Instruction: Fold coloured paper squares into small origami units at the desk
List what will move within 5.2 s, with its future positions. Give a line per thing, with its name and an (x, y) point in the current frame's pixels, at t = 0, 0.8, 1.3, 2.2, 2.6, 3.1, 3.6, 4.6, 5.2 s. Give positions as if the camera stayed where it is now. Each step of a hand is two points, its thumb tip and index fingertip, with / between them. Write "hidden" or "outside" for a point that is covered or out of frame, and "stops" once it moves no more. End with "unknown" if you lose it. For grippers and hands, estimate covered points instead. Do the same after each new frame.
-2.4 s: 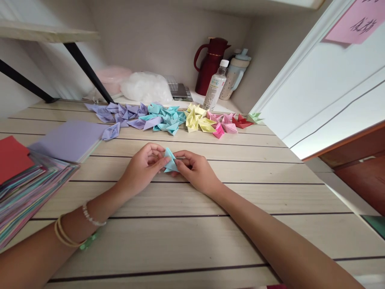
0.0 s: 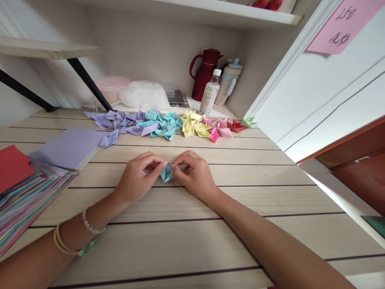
light blue origami boat: (167, 172) (167, 168) (163, 162) (173, 175) (169, 175) (168, 172) (166, 170) (168, 163) (168, 164)
left hand: (165, 165)/(166, 167) (163, 160)/(163, 156) (166, 166)/(163, 158) (170, 173)/(171, 166) (168, 168)/(173, 156) (168, 166)/(171, 155) (168, 166)/(165, 161) (167, 165)/(169, 154) (170, 171)/(170, 158)
right hand: (174, 167)/(173, 169) (173, 167)/(172, 169) (171, 166)/(171, 160) (176, 164)/(177, 169) (170, 173)/(173, 169) (172, 170)/(173, 172) (167, 175)/(169, 171) (170, 168)/(170, 164) (171, 175)/(167, 164)

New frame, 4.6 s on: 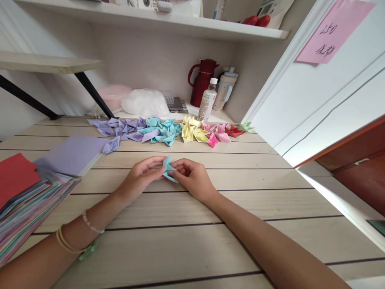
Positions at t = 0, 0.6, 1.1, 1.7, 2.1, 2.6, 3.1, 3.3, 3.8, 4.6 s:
light blue origami boat: (168, 169) (168, 169) (169, 173) (165, 172) (163, 171) (164, 172) (161, 169) (159, 172) (163, 169) (163, 174)
left hand: (167, 170)/(169, 159) (170, 176)/(170, 163) (171, 179)/(172, 167) (172, 184)/(169, 171) (171, 183)/(167, 171) (172, 184)/(168, 172) (170, 175)/(159, 170) (171, 176)/(161, 171) (169, 173)/(165, 168) (171, 176)/(167, 172)
right hand: (170, 174)/(170, 169) (171, 180)/(168, 170) (169, 182)/(170, 176) (169, 175)/(169, 174) (170, 177)/(168, 175) (169, 175)/(167, 170) (170, 172)/(168, 169) (170, 171)/(169, 171) (174, 167)/(172, 168) (173, 170)/(171, 174)

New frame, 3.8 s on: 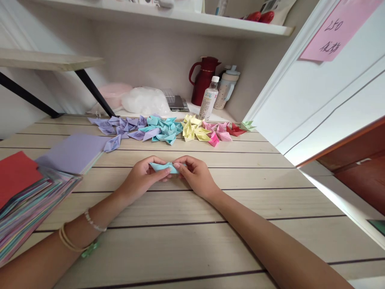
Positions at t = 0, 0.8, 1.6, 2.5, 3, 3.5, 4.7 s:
light blue origami boat: (164, 168) (164, 173) (167, 168) (165, 162) (174, 130) hidden hidden
red paper square: (16, 175) (16, 175) (16, 175) (16, 175) (16, 175) outside (168, 171)
left hand: (170, 172)/(166, 167) (172, 175)/(168, 171) (170, 172)/(168, 168) (157, 155)/(163, 154) (152, 153)/(159, 155) (157, 157)/(160, 161) (157, 165)/(144, 136)
right hand: (175, 165)/(173, 167) (174, 169)/(172, 173) (171, 172)/(171, 170) (176, 164)/(174, 161) (181, 132)/(183, 133) (37, 197)/(17, 185) (181, 154)/(184, 157)

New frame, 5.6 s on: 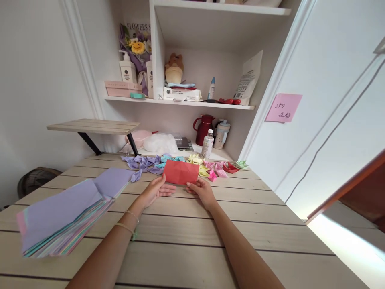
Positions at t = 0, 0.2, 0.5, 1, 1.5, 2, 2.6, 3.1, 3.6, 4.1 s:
red paper square: (181, 173) (180, 179) (180, 177) (180, 178) (182, 174) (176, 178) (177, 182) (180, 186) (178, 178) (180, 183)
left hand: (168, 178)/(170, 181) (170, 178)/(171, 182) (172, 180)/(173, 179) (174, 182)/(167, 175) (177, 183)/(174, 174) (179, 190)/(176, 186) (175, 183)/(170, 173) (176, 182)/(176, 184) (177, 184)/(175, 184) (178, 187)/(177, 184)
right hand: (189, 185)/(190, 182) (188, 187)/(189, 182) (188, 184)/(186, 182) (185, 187)/(184, 188) (190, 183)/(193, 170) (183, 189)/(183, 188) (182, 191)/(179, 183) (188, 183)/(189, 179) (186, 185)/(187, 186) (187, 185)/(184, 185)

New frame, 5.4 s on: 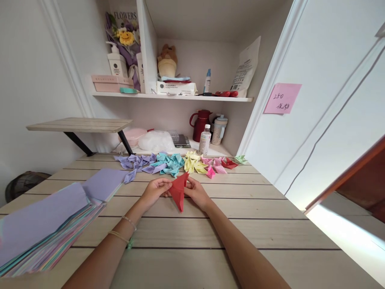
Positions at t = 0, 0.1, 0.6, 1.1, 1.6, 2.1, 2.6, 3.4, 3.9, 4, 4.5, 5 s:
red paper square: (179, 190) (180, 190) (177, 193) (179, 197) (179, 197) (175, 188) (178, 185) (174, 186) (175, 183) (177, 183) stops
right hand: (179, 189)/(177, 180) (180, 189)/(177, 183) (180, 193)/(174, 190) (180, 192)/(174, 189) (181, 193)/(175, 187) (179, 188)/(177, 185) (187, 179)/(187, 178) (181, 183)/(179, 187) (178, 186)/(177, 183) stops

